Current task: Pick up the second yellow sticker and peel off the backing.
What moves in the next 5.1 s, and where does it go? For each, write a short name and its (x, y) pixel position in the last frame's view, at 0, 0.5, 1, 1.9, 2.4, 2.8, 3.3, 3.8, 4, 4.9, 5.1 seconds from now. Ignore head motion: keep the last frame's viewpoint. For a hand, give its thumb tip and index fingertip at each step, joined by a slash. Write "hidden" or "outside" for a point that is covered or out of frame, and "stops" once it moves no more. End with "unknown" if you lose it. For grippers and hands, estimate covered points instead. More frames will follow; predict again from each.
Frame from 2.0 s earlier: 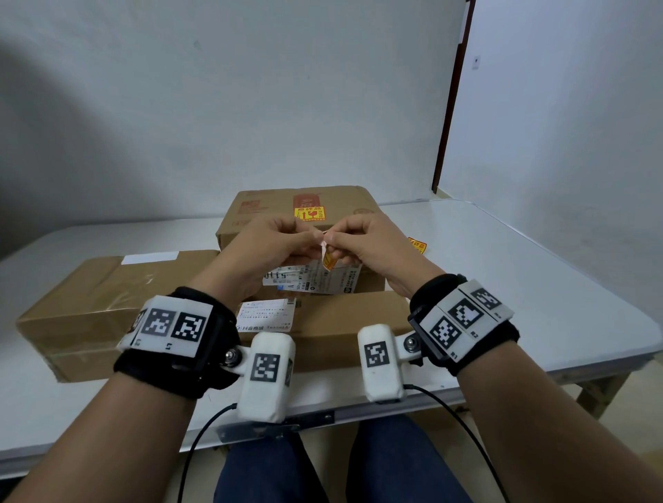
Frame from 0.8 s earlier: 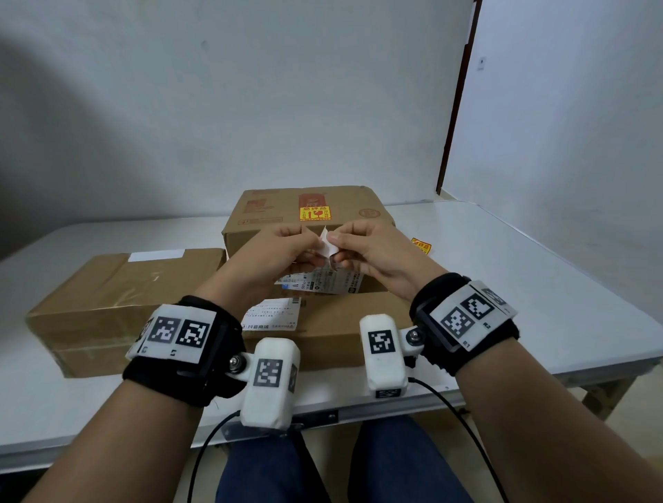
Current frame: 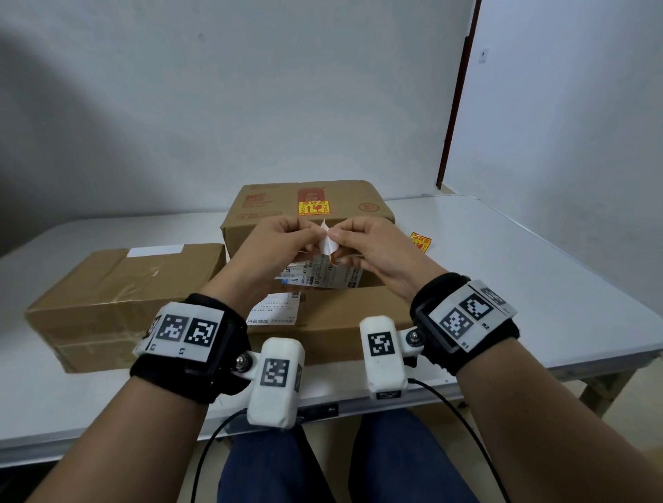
yellow and red fragile sticker: (329, 243) (331, 246) (328, 253) (335, 257) (330, 251) (333, 245) (340, 235) stops
white sticker backing paper: (325, 243) (327, 244) (323, 245) (330, 252) (325, 245) (327, 243) (331, 234) (326, 229) (323, 230) (312, 231) (311, 231)
left hand: (323, 228)/(326, 238) (325, 226)/(325, 240) (321, 234)/(325, 244) (327, 231)/(325, 240) (325, 234)/(326, 243) (326, 232)/(327, 244) (326, 212)/(335, 229) (328, 219)/(329, 229) (325, 222)/(326, 230) (307, 222)/(304, 232) (303, 222)/(303, 231)
right hand: (331, 233)/(326, 235) (326, 219)/(321, 232) (329, 232)/(323, 235) (331, 238)/(329, 241) (331, 219)/(322, 238) (331, 228)/(326, 234) (343, 220)/(337, 226) (331, 224)/(332, 233) (333, 229)/(336, 237) (342, 232)/(342, 237) (345, 232)/(345, 237)

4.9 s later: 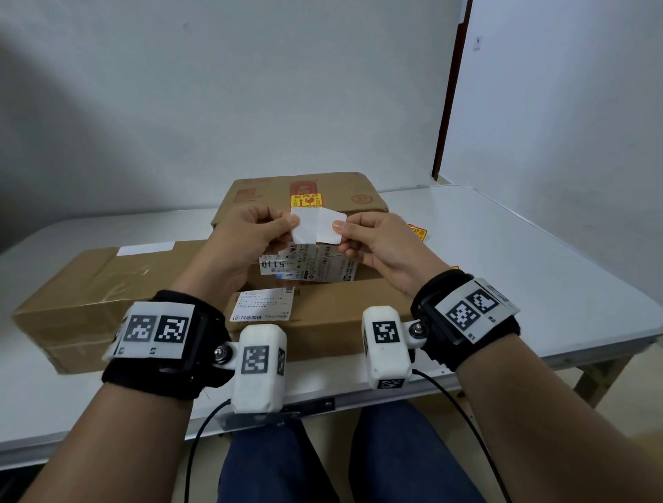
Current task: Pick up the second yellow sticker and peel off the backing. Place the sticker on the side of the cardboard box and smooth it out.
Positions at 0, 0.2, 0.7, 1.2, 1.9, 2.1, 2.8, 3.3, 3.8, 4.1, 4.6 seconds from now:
yellow and red fragile sticker: (330, 226) (332, 226) (331, 223) (331, 216) (344, 219) (342, 217) (308, 236) (311, 270) (317, 286) (318, 293) (319, 297)
white sticker backing paper: (304, 225) (303, 224) (296, 222) (283, 210) (279, 247) hidden hidden hidden hidden hidden hidden
left hand: (298, 216)/(296, 226) (295, 216)/(294, 225) (286, 213)/(284, 223) (267, 201)/(266, 211) (290, 201)/(284, 195) (329, 229)/(330, 201) (304, 242)/(300, 241) (297, 282)/(300, 260) (302, 302)/(306, 293) (302, 311)/(311, 301) (302, 313)/(314, 302)
right hand: (334, 225)/(334, 230) (337, 225)/(337, 230) (339, 223)/(340, 229) (343, 216)/(343, 222) (353, 215)/(353, 222) (350, 214)/(347, 218) (324, 230)/(314, 223) (326, 266)/(315, 263) (324, 281)/(312, 276) stops

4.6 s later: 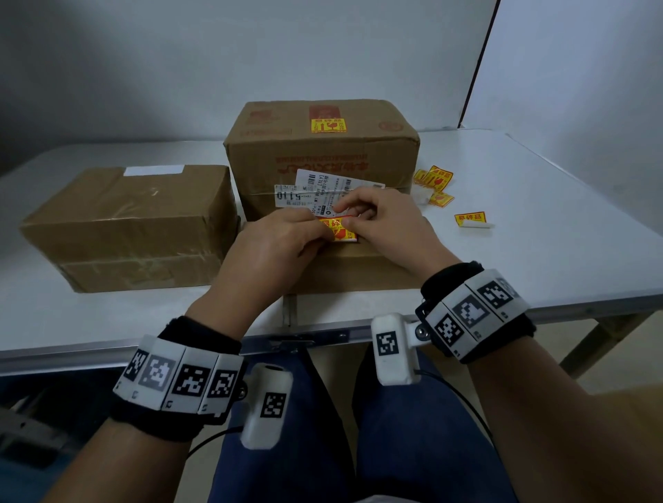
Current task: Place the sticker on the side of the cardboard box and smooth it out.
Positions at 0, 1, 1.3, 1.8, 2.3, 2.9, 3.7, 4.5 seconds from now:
left hand: (321, 244)/(334, 233) (324, 245)/(334, 239) (320, 245)/(348, 226) (322, 248)/(347, 230) (322, 266)/(334, 238) (310, 247)/(311, 247) (303, 224)/(303, 239) (451, 146)/(435, 159)
right hand: (344, 218)/(335, 208) (348, 214)/(344, 207) (352, 214)/(343, 211) (351, 213)/(346, 217) (338, 240)/(340, 218) (323, 229)/(332, 221) (356, 247)/(342, 215) (520, 180)/(494, 178)

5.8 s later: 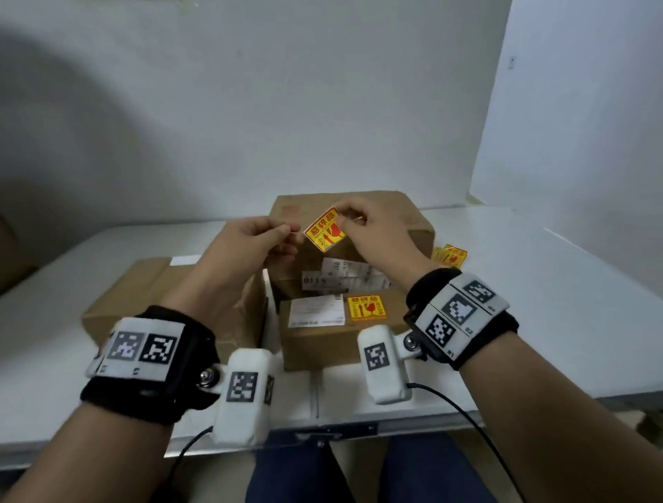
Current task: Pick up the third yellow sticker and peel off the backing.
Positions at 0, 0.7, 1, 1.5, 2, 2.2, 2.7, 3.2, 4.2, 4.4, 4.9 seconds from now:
yellow and red fragile sticker: (325, 230) (314, 260) (322, 252) (323, 256) (323, 256) (324, 257) (299, 258) (300, 257) (300, 244) (301, 247) (300, 262)
left hand: (286, 229)/(299, 230) (295, 264)/(299, 270) (305, 260)/(309, 267) (307, 271)/(313, 276) (309, 272)/(314, 281) (311, 272)/(314, 282) (308, 262)/(315, 274) (308, 260)/(312, 269) (312, 254)/(314, 263) (312, 261)/(315, 270) (308, 269)/(314, 273)
right hand: (339, 213)/(329, 208) (321, 241)/(310, 232) (312, 245)/(313, 229) (315, 250)/(315, 227) (315, 251)/(315, 227) (316, 254)/(315, 229) (310, 266)/(308, 266) (312, 264)/(307, 269) (317, 256)/(301, 253) (314, 259)/(307, 256) (311, 264)/(303, 266)

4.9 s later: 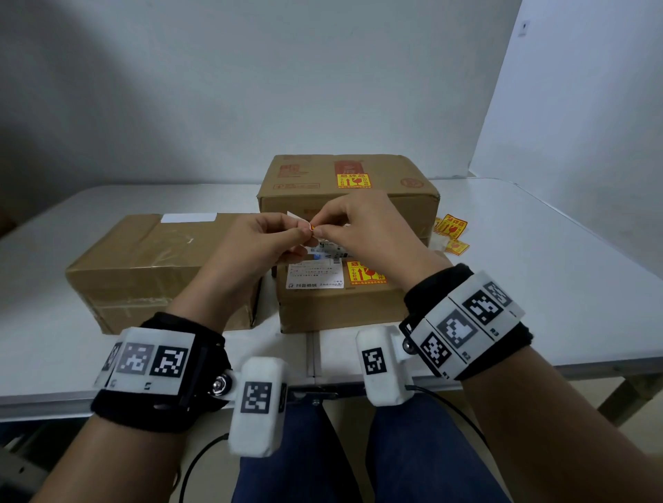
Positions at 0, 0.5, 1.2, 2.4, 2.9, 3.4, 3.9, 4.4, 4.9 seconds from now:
yellow and red fragile sticker: (301, 220) (301, 216) hidden hidden (312, 237) (325, 218) (338, 218) (337, 195) (335, 193)
left hand: (310, 228)/(316, 232) (309, 226)/(314, 231) (315, 222)/(320, 232) (315, 228)/(317, 234) (308, 213)/(312, 229) (313, 206)/(316, 216) (348, 234)/(343, 220) (325, 210)/(344, 208) (327, 213)/(341, 208)
right hand: (313, 224)/(304, 226) (313, 225)/(308, 224) (315, 225)/(313, 232) (317, 224)/(312, 230) (310, 224)/(302, 227) (343, 204)/(340, 207) (354, 220)/(358, 207) (363, 207)/(351, 215) (352, 218)/(346, 219)

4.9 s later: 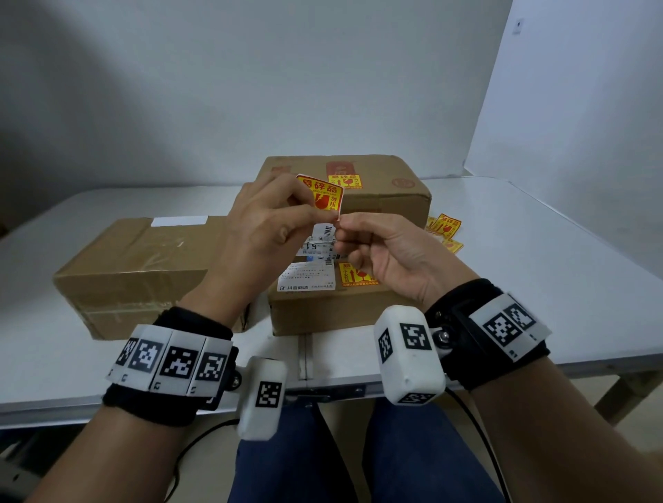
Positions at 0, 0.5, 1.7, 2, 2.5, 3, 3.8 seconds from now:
yellow and red fragile sticker: (323, 195) (323, 194) (326, 194) (327, 194) (326, 197) (325, 203) (329, 212)
left hand: (316, 215)/(330, 209) (315, 214)/(331, 210) (319, 214)/(333, 210) (319, 216)/(334, 212) (325, 217)/(337, 210) stops

